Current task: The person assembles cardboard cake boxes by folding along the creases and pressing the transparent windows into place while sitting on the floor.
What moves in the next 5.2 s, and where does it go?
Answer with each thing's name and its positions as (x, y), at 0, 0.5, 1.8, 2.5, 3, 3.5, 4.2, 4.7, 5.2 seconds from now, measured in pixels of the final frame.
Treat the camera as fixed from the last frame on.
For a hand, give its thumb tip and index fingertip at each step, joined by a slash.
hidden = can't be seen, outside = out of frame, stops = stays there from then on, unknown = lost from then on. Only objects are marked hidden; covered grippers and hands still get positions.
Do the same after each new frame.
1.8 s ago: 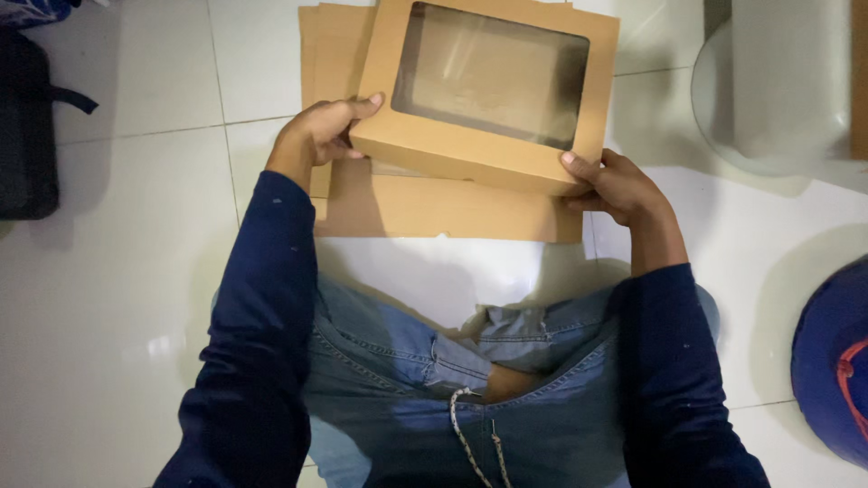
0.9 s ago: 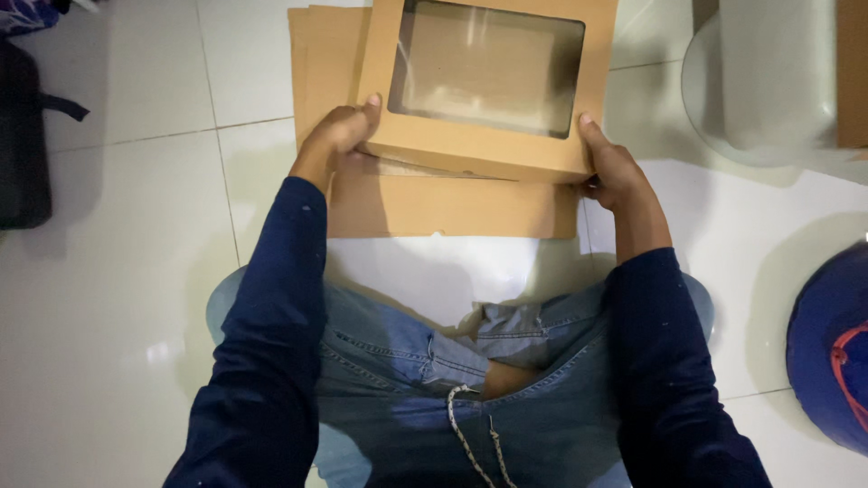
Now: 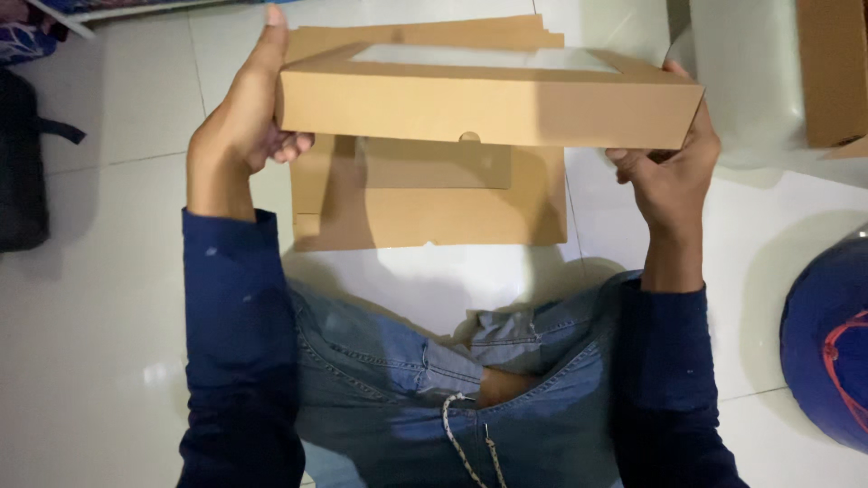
assembled cardboard cake box with window: (488, 95) (461, 129) (473, 108) (477, 106) (501, 113) (470, 96) (415, 74) (400, 61) (407, 85)
left hand: (274, 8)/(342, 78) (305, 40)/(307, 98) (325, 64)/(351, 27) (328, 52)/(328, 3) (356, 60)/(363, 19) (300, 42)/outside (198, 21)/outside (165, 18)/outside (215, 14)/(248, 12)
right hand: (608, 146)/(668, 68) (608, 130)/(633, 100) (637, 169)/(748, 77) (619, 138)/(650, 90) (671, 125)/(670, 72) (598, 138)/(630, 67) (570, 151)/(587, 80) (580, 150)/(612, 89) (600, 172)/(617, 114)

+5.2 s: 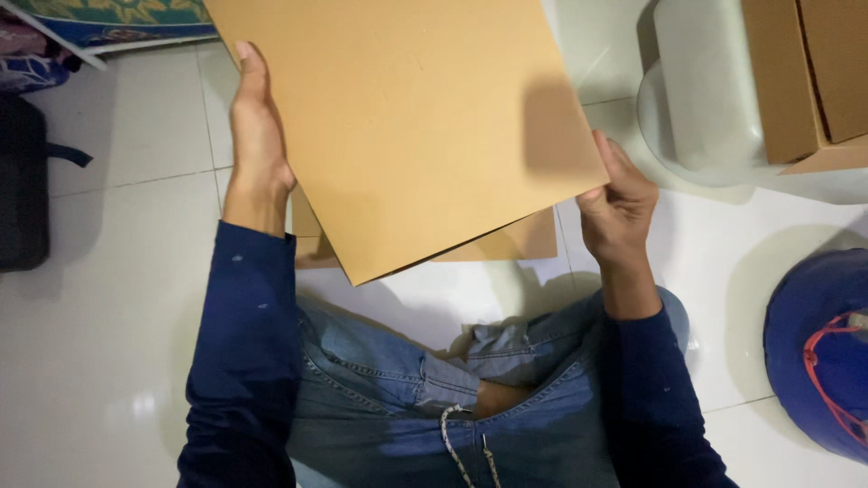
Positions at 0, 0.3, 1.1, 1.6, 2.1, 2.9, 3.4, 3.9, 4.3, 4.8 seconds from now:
assembled cardboard cake box with window: (407, 108) (460, 92) (490, 120) (483, 125) (505, 135) (464, 119) (480, 128) (481, 130) (478, 129) (501, 151)
left hand: (235, 46)/(260, 45) (268, 80)/(329, 42) (464, 161)/(409, 100) (453, 155)/(432, 86) (462, 184)/(471, 131) (386, 133)/(401, 98) (431, 165)/(441, 131) (392, 137)/(409, 107) (382, 131)/(402, 105) (307, 116)/(351, 79)
right hand: (583, 185)/(597, 134) (596, 176)/(713, 121) (468, 249)/(479, 179) (489, 217)/(487, 194) (475, 228)/(472, 213) (546, 184)/(547, 183) (509, 206)/(512, 214) (568, 192)/(573, 196) (570, 193)/(573, 199) (700, 133)/(662, 97)

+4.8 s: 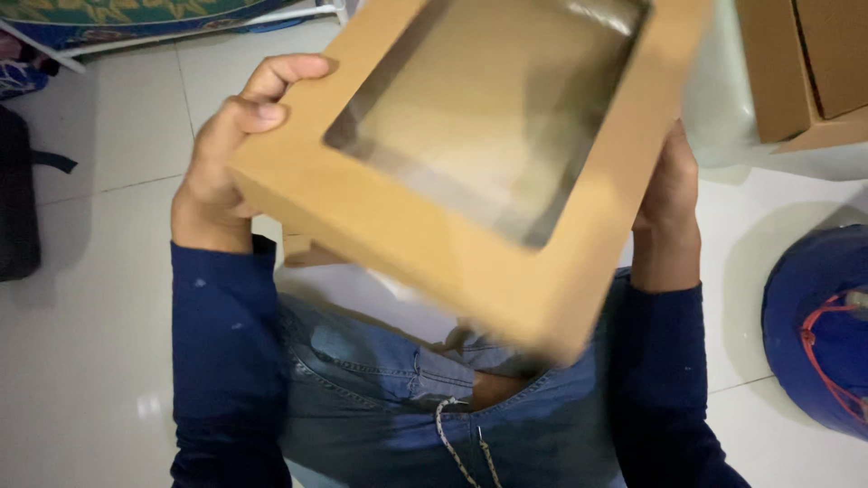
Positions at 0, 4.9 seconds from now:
assembled cardboard cake box with window: (481, 142) outside
left hand: (276, 113)/(323, 73) outside
right hand: (685, 116)/(647, 80) (847, 184)/outside

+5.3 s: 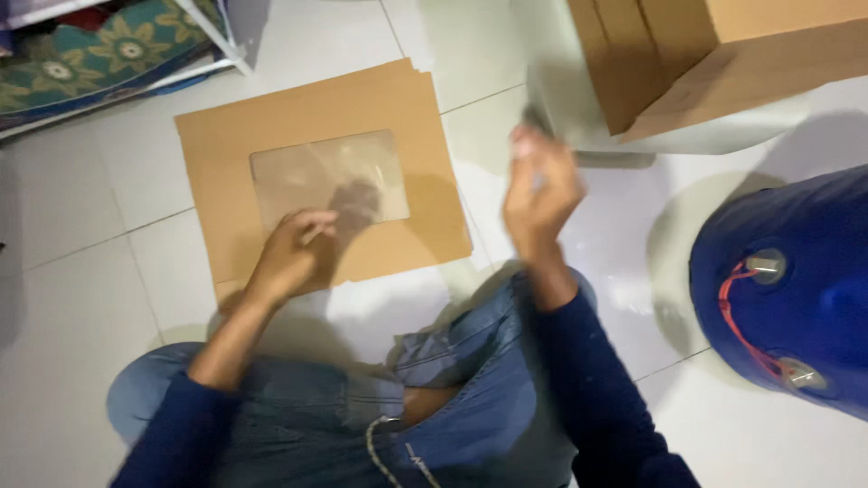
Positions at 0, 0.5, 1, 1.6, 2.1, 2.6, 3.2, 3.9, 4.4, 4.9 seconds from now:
flat cardboard box blank with window: (328, 183) (328, 183) (328, 183) (357, 174) (363, 168) (363, 158) (377, 167) (388, 188) (384, 184) (380, 175)
stack of flat cardboard box blanks: hidden hidden (345, 181) (343, 178) (346, 174) (336, 170) (325, 188) (332, 214) (318, 218) (299, 222)
left hand: (332, 233)/(336, 216) (267, 262)/(275, 249) (221, 230)/(201, 230) (225, 222)/(221, 227) (234, 209)/(240, 218) (226, 189)/(238, 188) (261, 208)/(283, 229) (195, 185)/(207, 156) (191, 188)/(219, 143) (234, 183)/(231, 162)
right hand: (525, 145)/(517, 143) (615, 115)/(620, 83) (462, 193)/(480, 180) (445, 192)/(473, 181) (448, 191)/(474, 176) (431, 189)/(468, 167) (369, 253)/(334, 237) (381, 299)/(346, 291) (371, 302)/(340, 287) (344, 312)/(329, 276)

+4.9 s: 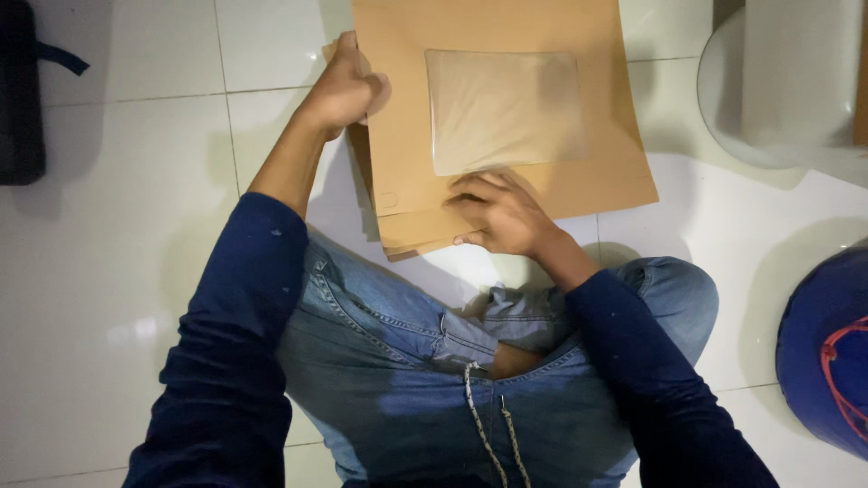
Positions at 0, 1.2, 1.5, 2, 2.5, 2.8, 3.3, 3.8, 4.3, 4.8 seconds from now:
flat cardboard box blank with window: (505, 111) (497, 105) (491, 101) (488, 112) (503, 120) (497, 116) (565, 60) outside (495, 74) (461, 106)
stack of flat cardboard box blanks: (488, 133) (603, 120) stops
left hand: (377, 79)/(376, 54) (340, 22)/(352, 0) (299, 4)/outside (295, 29)/outside (347, 65)/outside (352, 31)/outside (347, 117)/(353, 101) (257, 2)/outside outside/(181, 11) (248, 89)/(225, 90)
right hand: (453, 244)/(448, 204) (631, 155)/(614, 138) (600, 169)/(569, 161) (612, 149)/(609, 141) (672, 145)/(663, 134) (696, 142)/(685, 128) outside outside (850, 31)/(863, 47) (631, 153)/(669, 130)

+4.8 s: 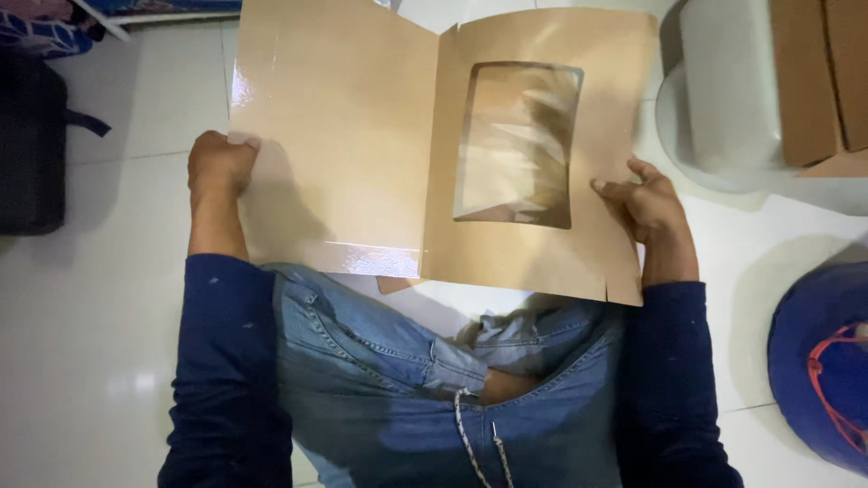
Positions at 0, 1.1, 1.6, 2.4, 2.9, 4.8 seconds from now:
flat cardboard box blank with window: (441, 149) (469, 158) (462, 164) (459, 155) (469, 161) (392, 182)
left hand: (249, 142)/(228, 143) (485, 216)/(479, 163) (487, 197)/(472, 144) (475, 155)/(462, 115) (479, 142)/(465, 101) (445, 169)/(463, 126)
right hand: (595, 184)/(630, 162) (599, 151)/(547, 125) (562, 142)/(521, 119) (568, 92)/(523, 65) (572, 97)/(534, 62) (458, 138)/(460, 107)

